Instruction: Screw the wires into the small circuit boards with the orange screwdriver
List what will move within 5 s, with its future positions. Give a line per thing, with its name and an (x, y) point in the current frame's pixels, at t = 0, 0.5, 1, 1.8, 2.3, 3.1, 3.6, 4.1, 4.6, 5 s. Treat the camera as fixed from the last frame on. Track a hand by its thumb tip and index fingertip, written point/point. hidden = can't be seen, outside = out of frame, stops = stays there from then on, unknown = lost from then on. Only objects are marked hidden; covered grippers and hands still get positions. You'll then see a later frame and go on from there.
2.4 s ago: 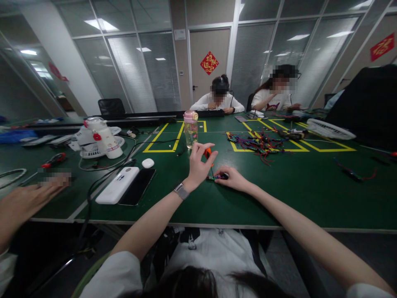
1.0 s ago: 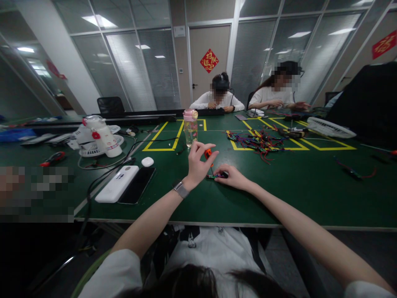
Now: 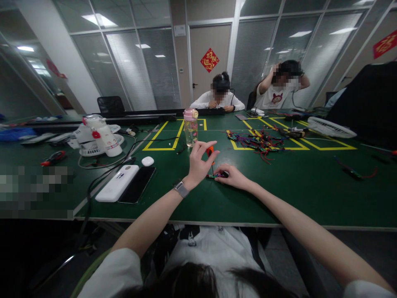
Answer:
left hand: (217, 151)/(216, 143) (216, 151)/(216, 142) (216, 151)/(216, 141) (211, 149)/(216, 138) stops

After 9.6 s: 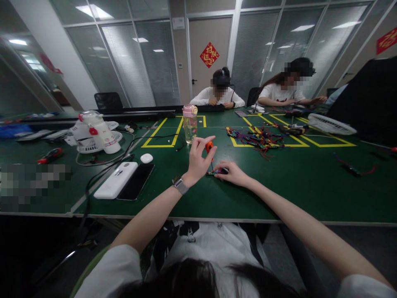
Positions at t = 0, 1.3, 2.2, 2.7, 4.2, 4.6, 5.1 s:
orange and black screwdriver: (212, 157) (211, 156) (211, 156) (211, 156) (204, 152) (205, 152) (200, 150)
left hand: (215, 146)/(214, 137) (211, 145)/(213, 135) (211, 144)/(213, 134) (212, 146)/(212, 133) (202, 140)/(200, 131) (202, 140)/(200, 133) (196, 137)/(193, 130)

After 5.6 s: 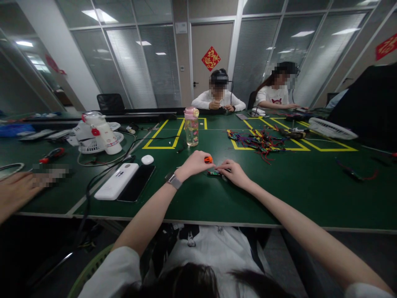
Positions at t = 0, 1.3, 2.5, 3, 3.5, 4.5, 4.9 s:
orange and black screwdriver: (208, 160) (210, 167) stops
left hand: (216, 166)/(212, 166) (215, 176)/(212, 172) (214, 176)/(211, 173) (214, 176)/(212, 174) (215, 176)/(212, 173) (218, 171)/(214, 170) (216, 172)/(214, 171)
right hand: (218, 170)/(215, 170) (218, 176)/(214, 171) (218, 178)/(214, 173) (218, 178)/(214, 174) (218, 178)/(214, 173) (221, 174)/(221, 166) (220, 180)/(219, 171)

